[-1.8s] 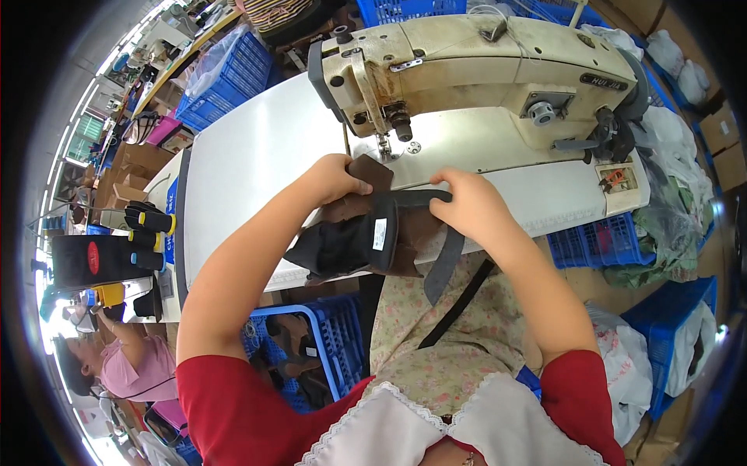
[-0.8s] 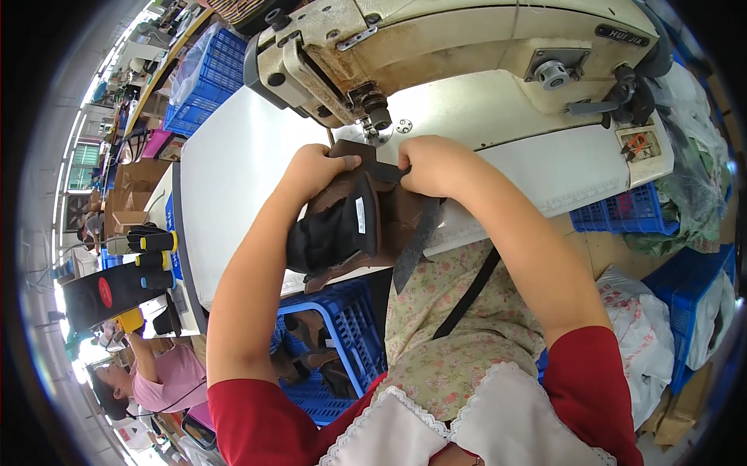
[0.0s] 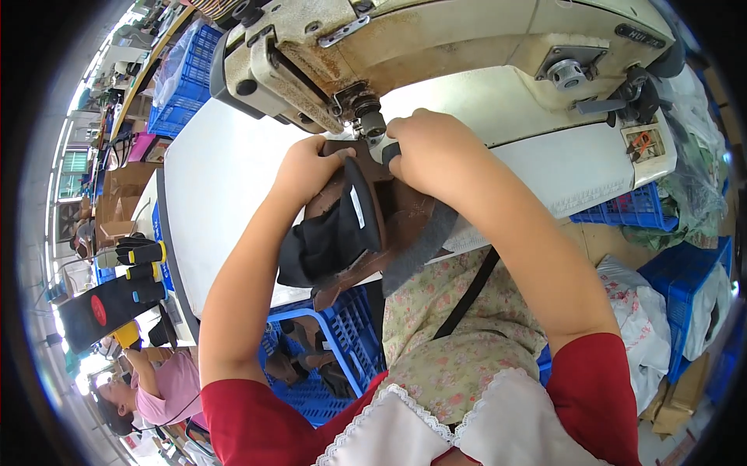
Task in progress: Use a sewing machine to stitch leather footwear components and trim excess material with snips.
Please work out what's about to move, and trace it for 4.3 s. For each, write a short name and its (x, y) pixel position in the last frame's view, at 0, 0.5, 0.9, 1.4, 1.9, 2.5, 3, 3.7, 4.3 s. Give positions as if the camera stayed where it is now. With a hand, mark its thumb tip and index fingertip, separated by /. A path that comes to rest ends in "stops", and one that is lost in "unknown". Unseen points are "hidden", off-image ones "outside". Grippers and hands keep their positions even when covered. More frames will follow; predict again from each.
brown leather shoe upper with black lining: (354, 217) (355, 218) (352, 226) (351, 222) (369, 231) (374, 232) (379, 230) (375, 214) (386, 200)
curved dark gray strip: (439, 224) (426, 235) (432, 240) (429, 247) (438, 277) (394, 160) (395, 162) (430, 264) (447, 245)
left hand: (351, 152)/(337, 153) (349, 158)/(337, 152) (351, 158)/(337, 157) (348, 154)/(334, 152) (365, 162)/(349, 160) (374, 175)/(356, 162) (371, 176)/(361, 158) (360, 159)/(348, 150) (365, 148)/(349, 150)
right hand: (400, 159)/(400, 142) (399, 155)/(398, 148) (402, 151)/(400, 149) (391, 176)/(405, 177) (388, 184)/(405, 170) (402, 192)/(408, 167) (404, 191)/(408, 168) (404, 174)/(399, 157) (409, 157)/(398, 149)

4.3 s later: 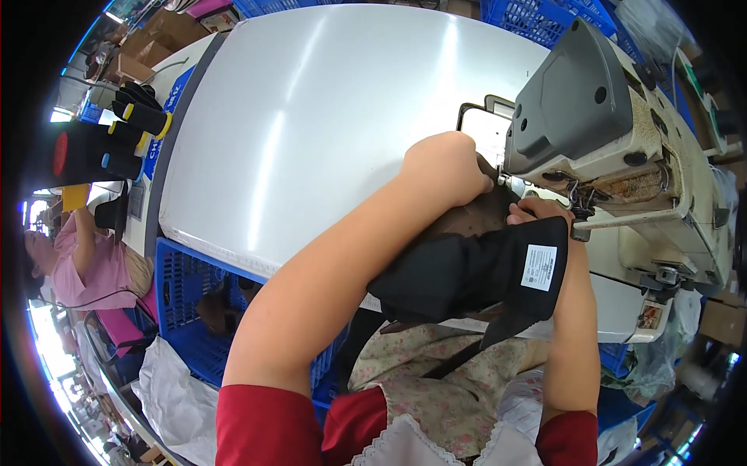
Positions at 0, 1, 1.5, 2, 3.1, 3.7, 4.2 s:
curved dark gray strip: (504, 326) (512, 319) (505, 320) (502, 318) (503, 318) (511, 312) (496, 314)
left hand: (484, 189)/(460, 175) (487, 182)/(460, 166) (481, 184)/(461, 169) (484, 179)/(456, 176) (481, 186)/(462, 170) (492, 212)/(465, 189) (480, 214)/(475, 182)
right hand: (519, 231)/(514, 216) (544, 202)/(524, 196) (539, 198)/(523, 196) (513, 208)/(511, 211) (517, 210)/(513, 204) (520, 215)/(518, 210) (479, 247)/(511, 222)

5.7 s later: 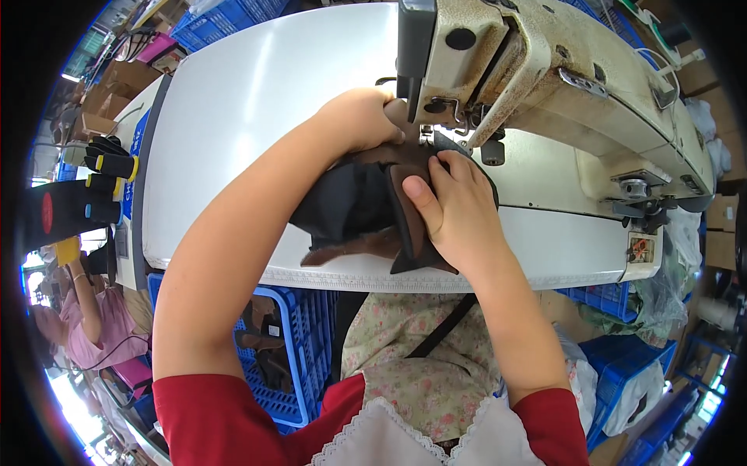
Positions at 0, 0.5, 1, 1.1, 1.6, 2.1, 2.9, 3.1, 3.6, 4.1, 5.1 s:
brown leather shoe upper with black lining: (379, 196) (373, 183) (419, 177) (401, 175) (361, 170) (354, 168) (351, 159) (351, 152) (344, 128) (348, 124) (350, 118)
curved dark gray strip: (488, 186) (474, 181) (481, 201) (473, 198) (449, 181) (447, 185) (448, 187) (443, 183) (424, 183) (430, 182) (421, 177)
left hand: (396, 140)/(393, 116) (395, 124)/(395, 98) (358, 263)/(364, 272) (441, 267)/(464, 255) (417, 192)/(420, 155) (431, 182)/(429, 162) (425, 183)/(436, 158) (419, 182)/(434, 156) (400, 174)/(421, 153) (387, 182)/(419, 152) (391, 164)/(410, 145)
right hand: (403, 187)/(440, 161) (398, 177)/(431, 154) (501, 213)/(497, 169) (488, 210)/(471, 169) (479, 190)/(453, 167) (466, 185)/(451, 167) (467, 184)/(449, 165) (461, 185)/(444, 164) (442, 187)/(433, 163) (454, 183)/(438, 165) (444, 187)/(436, 163)

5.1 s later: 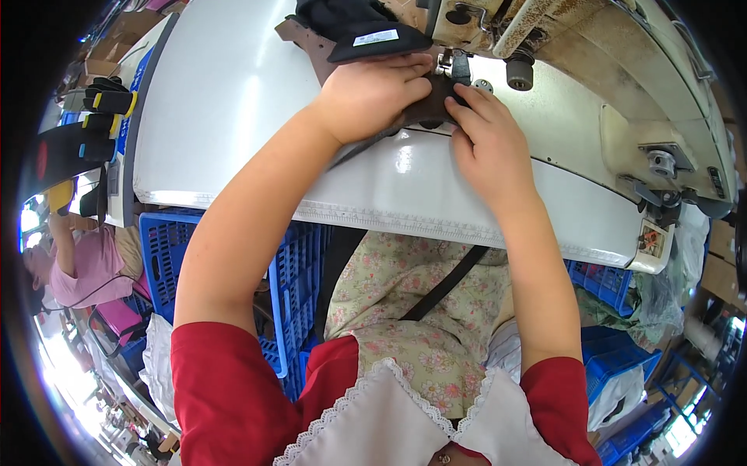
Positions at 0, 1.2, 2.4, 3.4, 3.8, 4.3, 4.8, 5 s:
brown leather shoe upper with black lining: (364, 42) (372, 28) (373, 18) (364, 11) (364, 11) (357, 13) (351, 18) (350, 19)
curved dark gray strip: (434, 119) (435, 114) (433, 115) (434, 94) (432, 103) stops
left hand: (403, 99)/(426, 81) (394, 80)/(421, 74) (388, 84)/(432, 74) (414, 71)/(423, 60) (389, 81)/(416, 69) (377, 88)/(417, 80) (383, 89)/(420, 80) (380, 92)/(424, 81)
right hand: (459, 129)/(453, 103) (443, 135)/(435, 113) (440, 145)/(434, 119) (448, 118)/(447, 102) (432, 129)/(433, 112) (432, 136)/(433, 115) (440, 131)/(443, 110) (441, 130)/(446, 110)

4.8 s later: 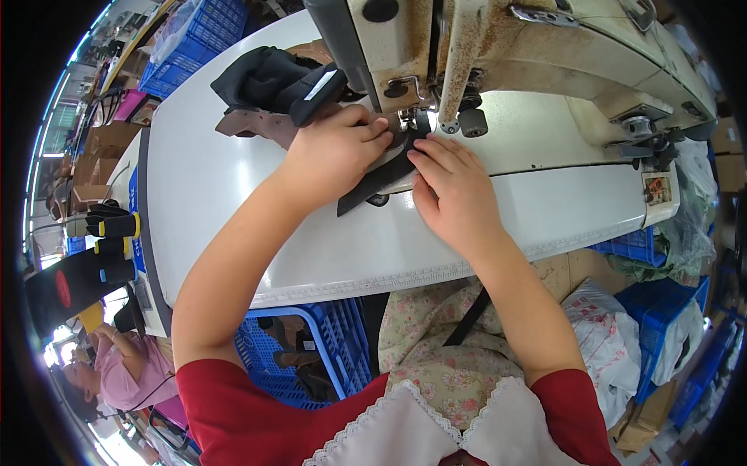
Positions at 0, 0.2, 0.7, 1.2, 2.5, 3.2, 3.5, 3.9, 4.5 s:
brown leather shoe upper with black lining: (301, 100) (301, 101) (296, 113) (291, 122) (292, 129) (301, 148) (305, 153) (312, 162) (315, 158)
left hand: (357, 156)/(386, 135) (356, 159)/(390, 135) (372, 155)/(391, 130) (375, 145)/(388, 124) (321, 187)/(340, 164) (344, 203)/(357, 176) (357, 208)/(367, 179) (379, 202)/(382, 177) (369, 246)/(385, 201)
right hand: (421, 178)/(417, 157) (422, 177)/(419, 156) (422, 178)/(421, 149) (417, 175)/(418, 140) (403, 176)/(404, 154) (413, 179)/(408, 156) (416, 182)/(410, 161) (424, 177)/(414, 151) (419, 177)/(407, 157)

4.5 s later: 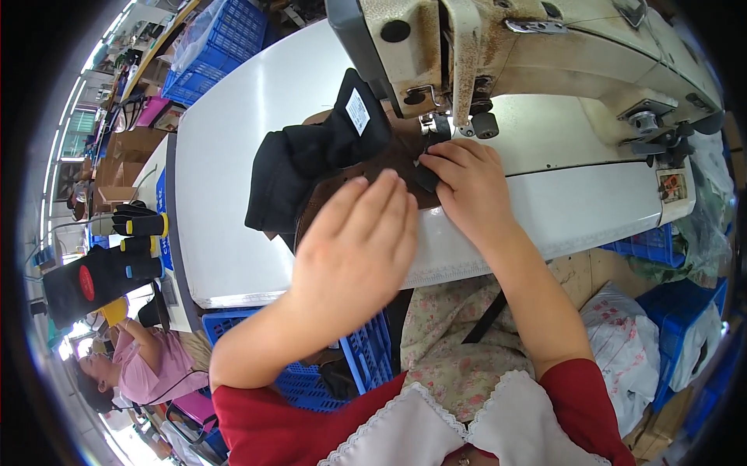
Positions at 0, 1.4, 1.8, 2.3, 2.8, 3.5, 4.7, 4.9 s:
brown leather shoe upper with black lining: (341, 161) (318, 125) (331, 141) (345, 169) (352, 171) (355, 173) (369, 177) (369, 176)
curved dark gray strip: (427, 161) (432, 157) (435, 155) (432, 151) (433, 147) (437, 142) (442, 142) (443, 141)
left hand: (392, 242)/(407, 200) (342, 198)/(378, 152) (372, 195)/(387, 153) (387, 215)/(389, 175) (384, 218)/(389, 184) (386, 220)/(396, 188) (406, 219)/(410, 188) (408, 219)/(412, 187)
right hand: (440, 178)/(427, 159) (400, 215)/(396, 201) (413, 220)/(412, 209) (430, 215)/(426, 199) (431, 183)/(436, 163) (435, 184)/(438, 161) (446, 180)/(446, 158) (448, 177)/(447, 157)

